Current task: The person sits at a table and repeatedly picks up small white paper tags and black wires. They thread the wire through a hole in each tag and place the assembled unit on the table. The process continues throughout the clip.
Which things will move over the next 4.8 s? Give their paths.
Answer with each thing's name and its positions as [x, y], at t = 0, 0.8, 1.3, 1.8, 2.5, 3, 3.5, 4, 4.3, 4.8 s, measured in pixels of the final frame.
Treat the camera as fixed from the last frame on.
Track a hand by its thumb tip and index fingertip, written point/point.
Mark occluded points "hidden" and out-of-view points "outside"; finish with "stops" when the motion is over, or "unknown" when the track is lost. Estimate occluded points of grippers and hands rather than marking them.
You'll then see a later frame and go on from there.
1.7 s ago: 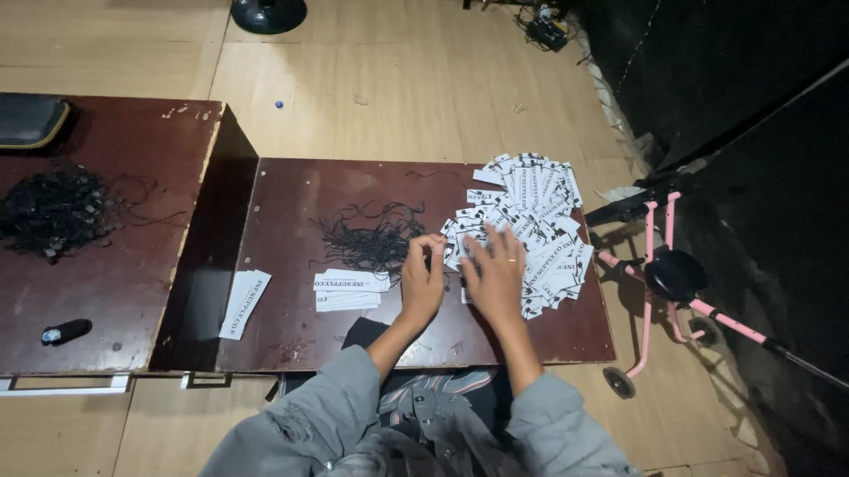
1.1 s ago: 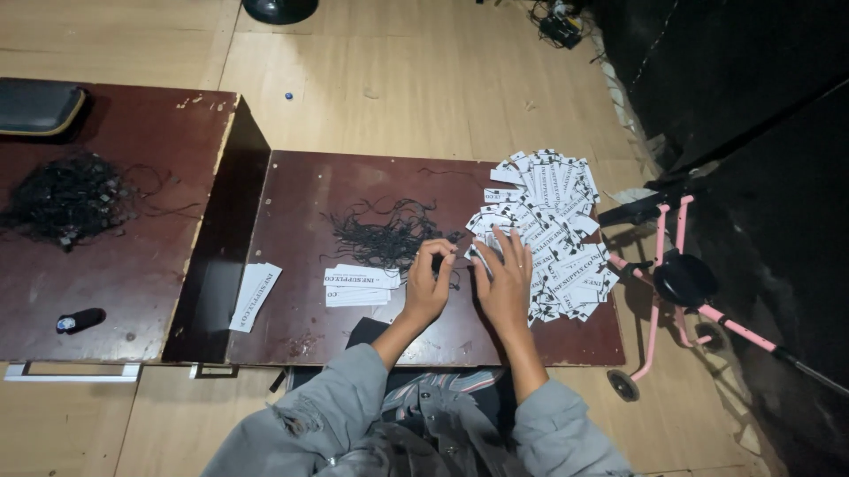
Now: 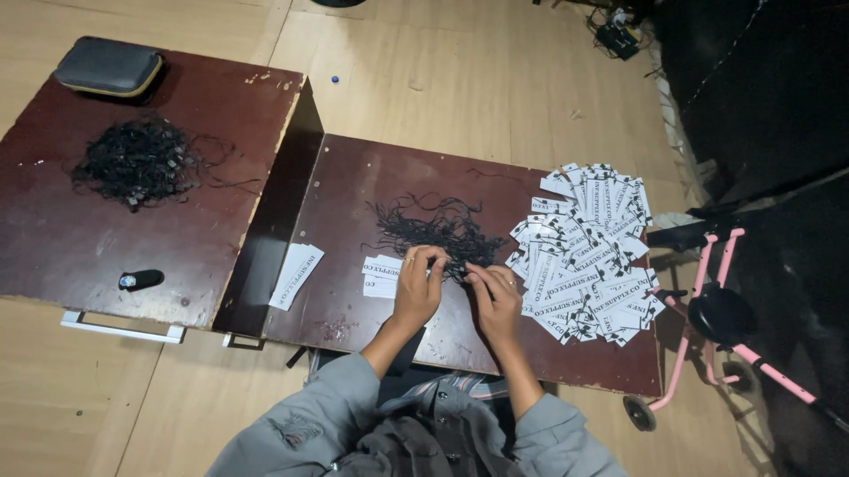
white paper tag: [383, 265] [383, 265] [383, 265] [383, 265] [383, 265] [414, 276] [448, 273] [450, 272] [449, 270] hidden
thin black wire: [458, 266] [467, 278] [475, 265] [458, 272] [453, 276] [456, 275] stops
left hand: [441, 259]/[444, 260] [433, 288]/[434, 288] [423, 257]/[429, 257] [452, 276]/[456, 268] [428, 257]/[432, 248] [410, 288]/[412, 268] [459, 286]/[458, 264] [456, 280]/[453, 265] [454, 278]/[452, 262] [450, 280]/[460, 275]
right hand: [474, 274]/[468, 264] [511, 265]/[503, 258] [523, 269]/[515, 260] [462, 283]/[464, 270] [463, 280]/[461, 276] [465, 278]/[464, 275] [467, 275]/[467, 272] [460, 278]/[463, 277] stops

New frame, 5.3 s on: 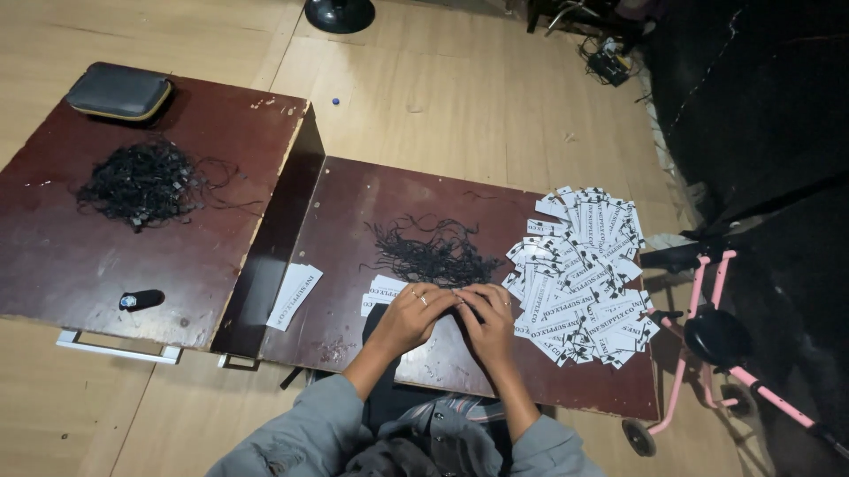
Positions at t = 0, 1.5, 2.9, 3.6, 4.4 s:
white paper tag: hidden [441, 286] [442, 300] [432, 289] [444, 304]
thin black wire: [458, 294] [476, 301] [462, 299] [444, 303] [458, 295]
left hand: [442, 301]/[459, 298] [438, 290]/[446, 284] [445, 299]/[454, 299] [438, 288]/[442, 282] [449, 303]/[454, 300]
right hand: [460, 300]/[456, 291] [507, 293]/[511, 295] [471, 295]/[469, 292] [445, 308]/[447, 307] [467, 298]/[464, 293]

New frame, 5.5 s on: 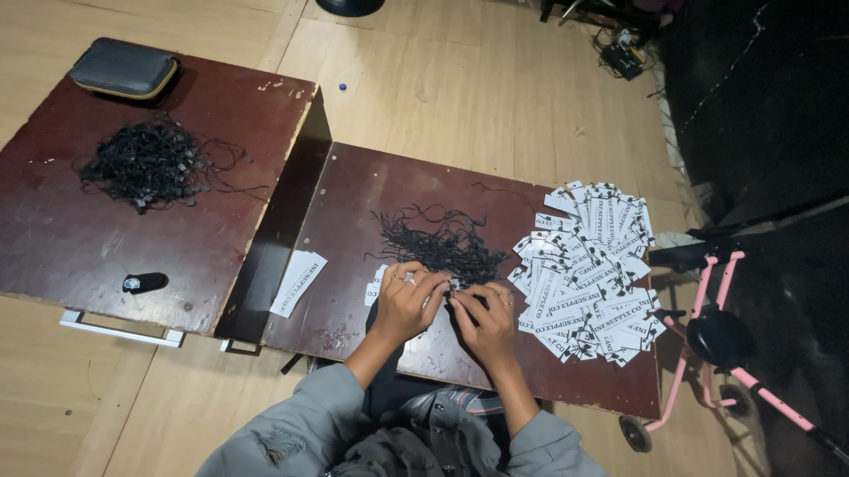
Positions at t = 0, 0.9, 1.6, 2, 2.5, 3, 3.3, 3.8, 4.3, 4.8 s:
white paper tag: [452, 285] [449, 302] [457, 300] [453, 300] [467, 296] [452, 330] [447, 328] [456, 319] [450, 304] [496, 259]
thin black wire: [452, 290] [458, 293] [462, 294] [461, 294] [482, 285] [460, 294] [459, 294] [456, 282] [445, 277] [504, 236]
left hand: [446, 282]/[447, 280] [453, 299]/[458, 290] [453, 296]/[457, 290] [451, 297]/[454, 287] [456, 301]/[458, 291] [458, 303]/[461, 296] [454, 299]/[455, 295] [450, 292]/[451, 288] [441, 281]/[444, 277] [427, 265]/[429, 255]
right hand: [453, 299]/[454, 298] [461, 299]/[459, 295] [467, 293]/[471, 295] [467, 294]/[470, 296] [492, 288]/[496, 289] [464, 297]/[470, 293] [465, 297]/[468, 292] [463, 295]/[464, 293] [456, 302]/[454, 298] [495, 289]/[494, 280]

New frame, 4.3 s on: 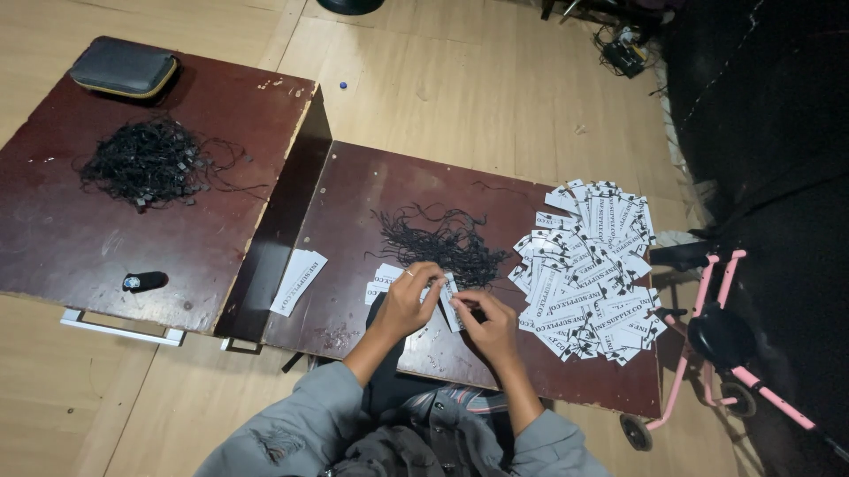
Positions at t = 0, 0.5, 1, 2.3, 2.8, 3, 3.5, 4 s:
white paper tag: [451, 303] [497, 258] hidden hidden hidden hidden hidden hidden
thin black wire: [446, 276] [505, 235] hidden hidden hidden hidden hidden hidden
left hand: [442, 280]/[444, 276] [427, 263]/[430, 253] [429, 267]/[433, 258] [456, 295]/[454, 291] [435, 272]/[434, 275] [441, 277]/[439, 278] [448, 289]/[448, 288] [439, 281]/[439, 281]
right hand: [456, 301]/[455, 297] [496, 288]/[495, 279] [547, 288]/[552, 281] [465, 291]/[461, 284] [488, 284]/[486, 275] [478, 285]/[477, 275] [462, 292]/[460, 292] [459, 296]/[457, 293]

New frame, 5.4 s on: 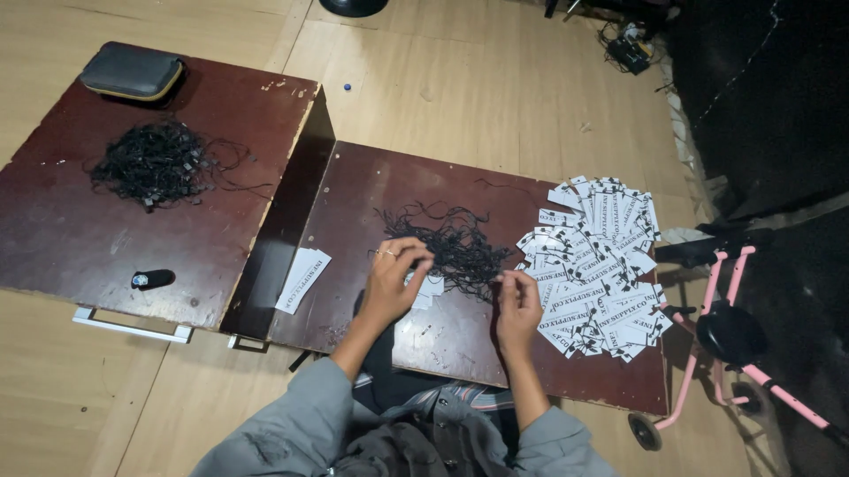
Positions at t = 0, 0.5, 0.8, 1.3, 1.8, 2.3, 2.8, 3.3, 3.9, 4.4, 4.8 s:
white paper tag: [424, 282] [424, 282] [423, 281] [424, 279] [450, 279] [460, 279] [462, 283] [458, 288] [449, 292] [449, 287] [445, 285]
left hand: [429, 262]/[431, 257] [418, 290]/[419, 276] [420, 291]/[416, 278] [420, 280]/[424, 274] [451, 281]/[456, 274] [456, 283]/[460, 274] [455, 289]/[461, 283] [454, 290]/[464, 283] [456, 292]/[461, 278] [451, 289]/[458, 278] [448, 288]/[454, 276]
right hand: [509, 277]/[506, 274] [495, 278]/[492, 270] [495, 277]/[494, 268] [491, 279]/[490, 276] [485, 279]/[488, 271] [476, 282]/[477, 278] [476, 286]/[486, 280] [473, 287]/[485, 280] [470, 286]/[468, 282] [509, 279]/[498, 274] [515, 282]/[504, 276]

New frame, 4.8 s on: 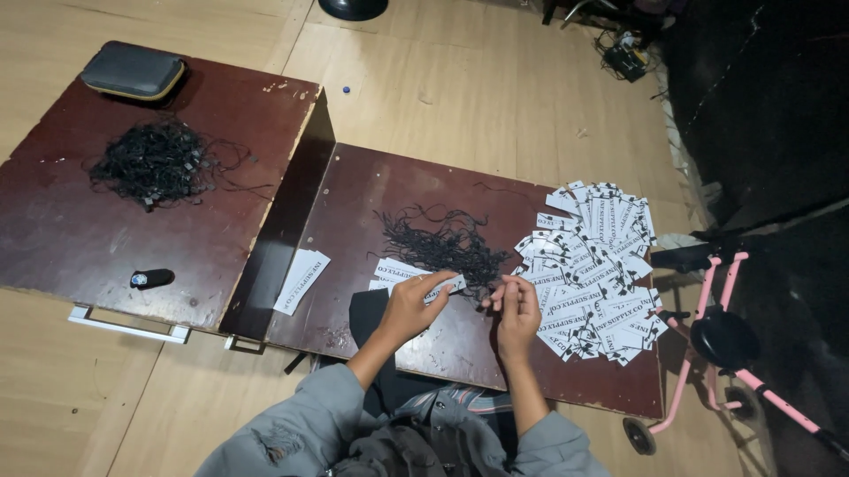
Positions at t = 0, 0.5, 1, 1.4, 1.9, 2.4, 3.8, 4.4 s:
thin black wire: [479, 291] [461, 287] [462, 289] [467, 286] [462, 284] [455, 288] stops
right hand: [514, 284]/[504, 278] [464, 292]/[463, 285] [459, 298]/[464, 300] [473, 288]/[470, 288] [468, 287]/[466, 284] [458, 292]/[459, 292] [461, 289]/[462, 287] [456, 299]/[454, 297]

